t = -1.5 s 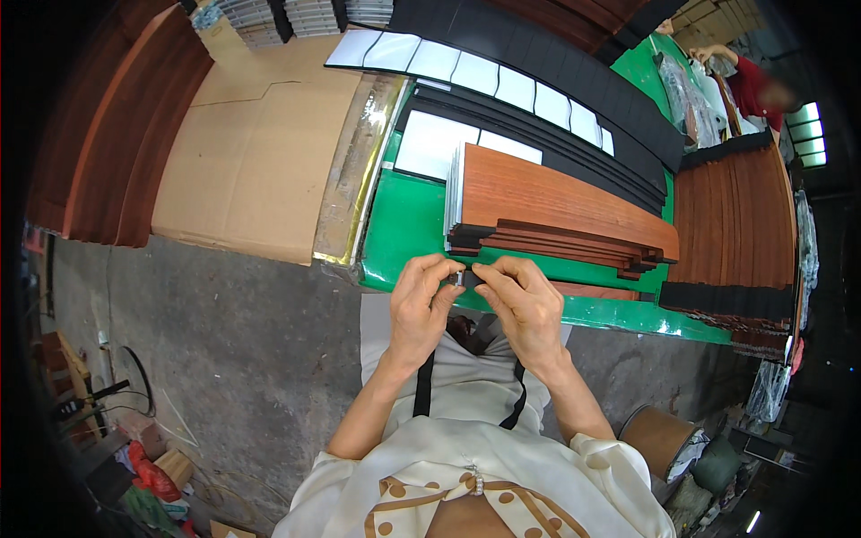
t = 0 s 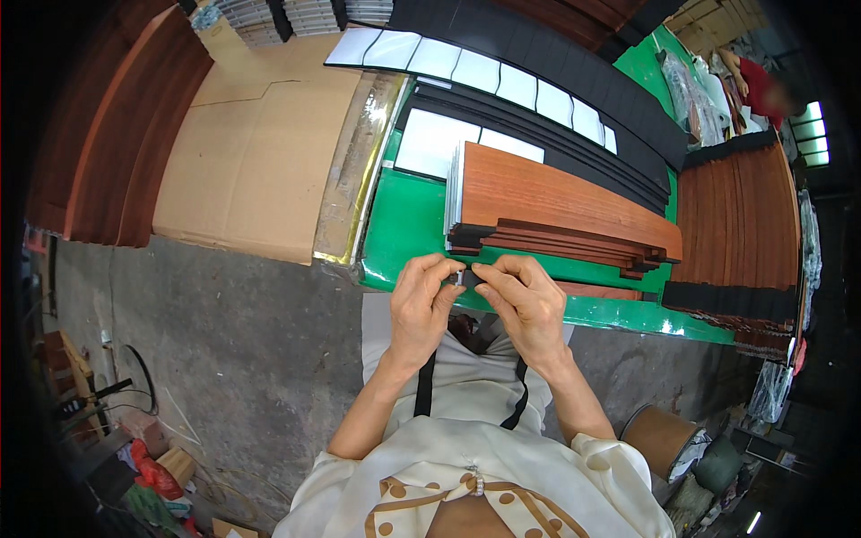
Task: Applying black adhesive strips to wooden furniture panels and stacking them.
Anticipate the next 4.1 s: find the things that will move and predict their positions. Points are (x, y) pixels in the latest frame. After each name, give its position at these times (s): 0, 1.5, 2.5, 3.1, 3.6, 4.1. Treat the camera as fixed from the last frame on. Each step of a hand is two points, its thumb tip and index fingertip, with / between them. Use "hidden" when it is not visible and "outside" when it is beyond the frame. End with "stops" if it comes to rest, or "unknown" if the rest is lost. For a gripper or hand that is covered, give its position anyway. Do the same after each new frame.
reddish wooden panel: (569, 289) (562, 287) (591, 202) (592, 211) stops
reddish wooden panel: (109, 108) (109, 108) (109, 108) (119, 102) (144, 116) (490, 290)
small black adhesive strip: (470, 278) (448, 269) hidden hidden hidden hidden
left hand: (463, 284)/(455, 264) (449, 272)/(433, 254) (435, 197)/(415, 152) (108, 160)/(89, 150) (160, 222)/(164, 194) (454, 329)/(462, 314)
right hand: (480, 291)/(480, 268) (645, 293)/(637, 288) (683, 264)/(682, 248) (601, 313)/(597, 307) (516, 332)/(509, 330) (558, 338)/(568, 305)

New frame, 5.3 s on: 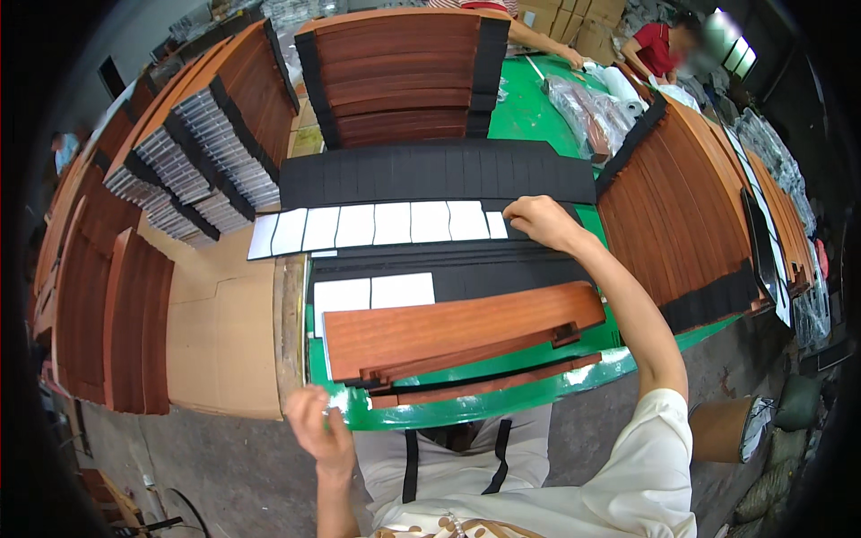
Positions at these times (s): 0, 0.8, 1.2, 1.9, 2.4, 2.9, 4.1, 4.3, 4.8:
small black adhesive strip: (495, 206) (493, 205) (472, 276) (477, 256) (490, 450) (457, 454) (396, 396) stops
left hand: (333, 405)/(325, 391) (335, 277)/(340, 259) (280, 292)/(280, 276) (313, 411)/(313, 401) (469, 463)/(477, 451) (447, 464)/(443, 456) (389, 406)/(375, 385) (389, 404)/(378, 386) unknown
right hand: (514, 220)/(508, 213) (502, 204)/(506, 205) (510, 188)/(505, 192) (482, 273)/(478, 259) (499, 458)/(491, 442) (485, 454)/(471, 425) (409, 407)/(400, 390) stops

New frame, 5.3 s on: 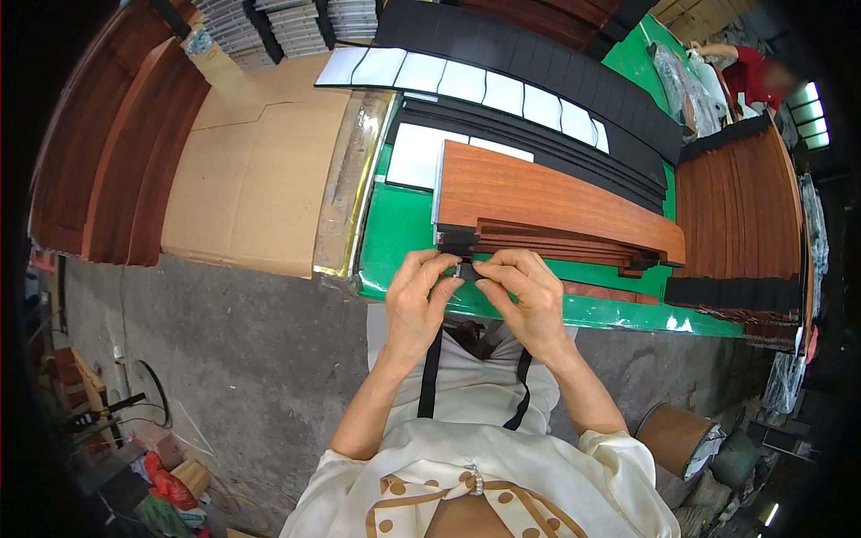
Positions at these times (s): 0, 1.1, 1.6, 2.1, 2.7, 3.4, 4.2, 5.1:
left hand: (458, 279)/(452, 257) (456, 278)/(451, 258) (456, 276)/(450, 256) (455, 276)/(450, 256) (454, 276)/(449, 256) (457, 279)/(461, 258) (443, 287)/(466, 271) (452, 330)/(468, 321)

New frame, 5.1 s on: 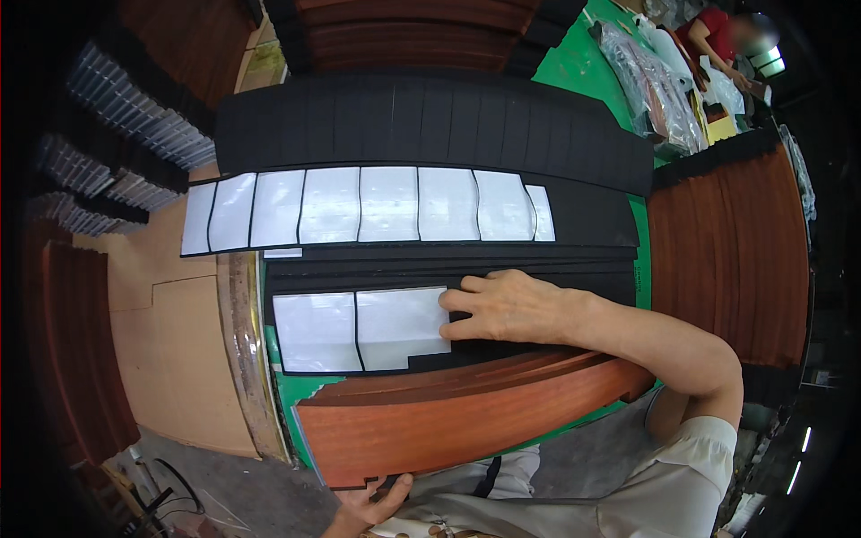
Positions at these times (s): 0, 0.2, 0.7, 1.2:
small black adhesive strip: (430, 362) (430, 362) (432, 365) (448, 365)
left hand: (400, 479)/(410, 479) (405, 480)/(402, 473) (413, 487)/(404, 475) (420, 474)/(411, 463)
right hand: (476, 327)/(451, 329) (493, 332)/(474, 322) (471, 342)/(433, 350) (451, 362)/(437, 360)

